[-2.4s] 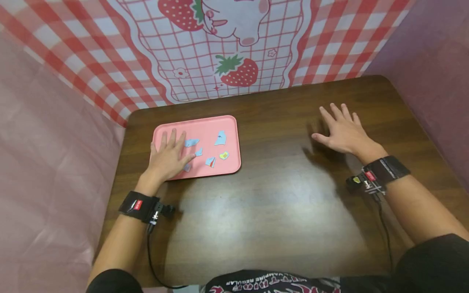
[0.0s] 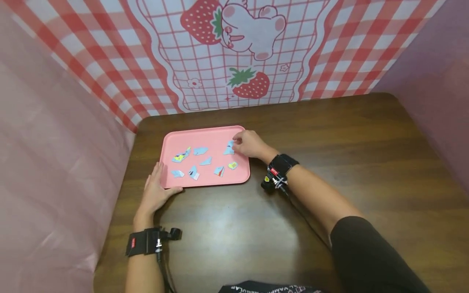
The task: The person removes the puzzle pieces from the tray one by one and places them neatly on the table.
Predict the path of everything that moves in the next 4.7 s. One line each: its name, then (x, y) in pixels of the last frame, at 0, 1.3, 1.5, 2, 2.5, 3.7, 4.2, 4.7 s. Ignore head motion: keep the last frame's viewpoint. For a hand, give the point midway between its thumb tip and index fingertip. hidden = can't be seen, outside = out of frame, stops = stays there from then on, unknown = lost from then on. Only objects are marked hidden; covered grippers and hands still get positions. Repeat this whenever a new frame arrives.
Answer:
large light-blue puzzle piece with a dark mark: (229, 149) (230, 146) (234, 140) (242, 134) (253, 131) (262, 136) stops
right hand: (237, 143) (235, 140) (238, 135) (248, 129) (260, 125) (268, 131) stops

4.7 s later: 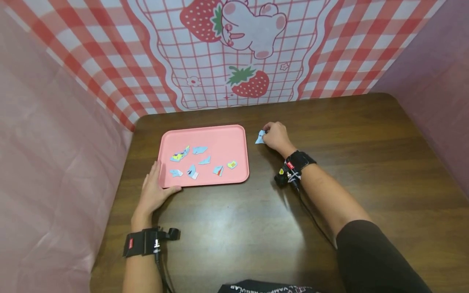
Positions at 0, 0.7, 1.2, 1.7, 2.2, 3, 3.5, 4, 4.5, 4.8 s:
small yellow puzzle piece: (232, 164) (232, 164) (232, 164) (232, 165) (232, 166) (235, 157) (245, 148) (257, 139) (272, 135) (275, 136)
right hand: (269, 133) (248, 139) (237, 158) (239, 163) (240, 163) (242, 156) (251, 146) (264, 137) (278, 134) (282, 134)

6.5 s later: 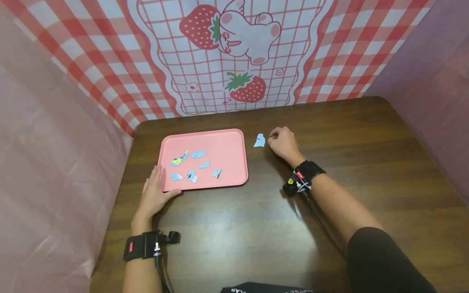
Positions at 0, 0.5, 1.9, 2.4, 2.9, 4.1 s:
light-blue puzzle piece with a red stripe: (218, 173) (218, 173) (215, 174) (218, 170) (232, 160) (261, 145)
right hand: (274, 138) (241, 157) (223, 173) (226, 168) (239, 156) (268, 142)

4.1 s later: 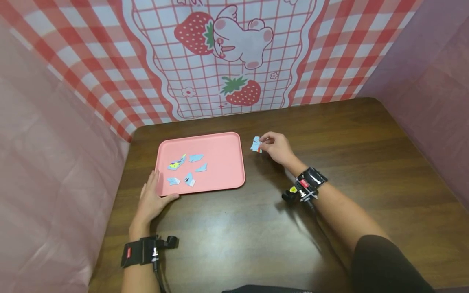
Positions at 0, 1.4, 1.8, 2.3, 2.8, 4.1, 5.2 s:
light-blue puzzle piece with a red stripe: (256, 147) (285, 141) stops
right hand: (264, 143) (292, 137) (293, 137) (293, 137) (289, 136) (229, 155) (207, 167)

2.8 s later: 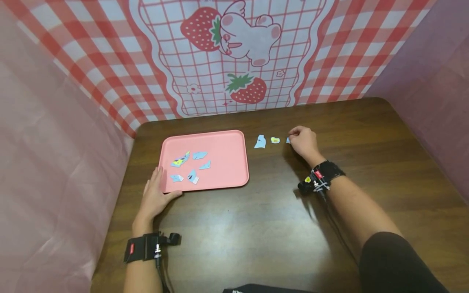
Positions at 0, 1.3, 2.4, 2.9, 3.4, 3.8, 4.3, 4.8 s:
plain light-blue triangular puzzle piece: (206, 166) (206, 166) (206, 166) (204, 168) (204, 168) (204, 166) (206, 164) (218, 155)
right hand: (294, 135) (234, 154) (211, 165) (210, 166) (211, 167) (209, 167) (212, 164) (223, 155)

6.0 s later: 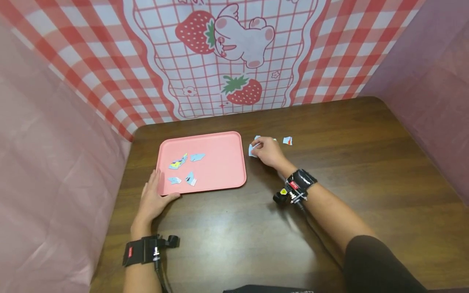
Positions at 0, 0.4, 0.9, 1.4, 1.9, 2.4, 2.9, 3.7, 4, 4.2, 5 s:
plain light-blue triangular puzzle piece: (252, 151) (257, 157) stops
blue and white puzzle piece with a black mark: (191, 179) (191, 179) (191, 179) (191, 179) (191, 179) (191, 179) (191, 179) (189, 178) (190, 177) (190, 176) (194, 162)
right hand: (256, 149) (261, 154) (263, 154) (262, 153) (252, 152) (222, 165) (206, 172) (195, 177) (195, 176) (195, 174) (200, 163)

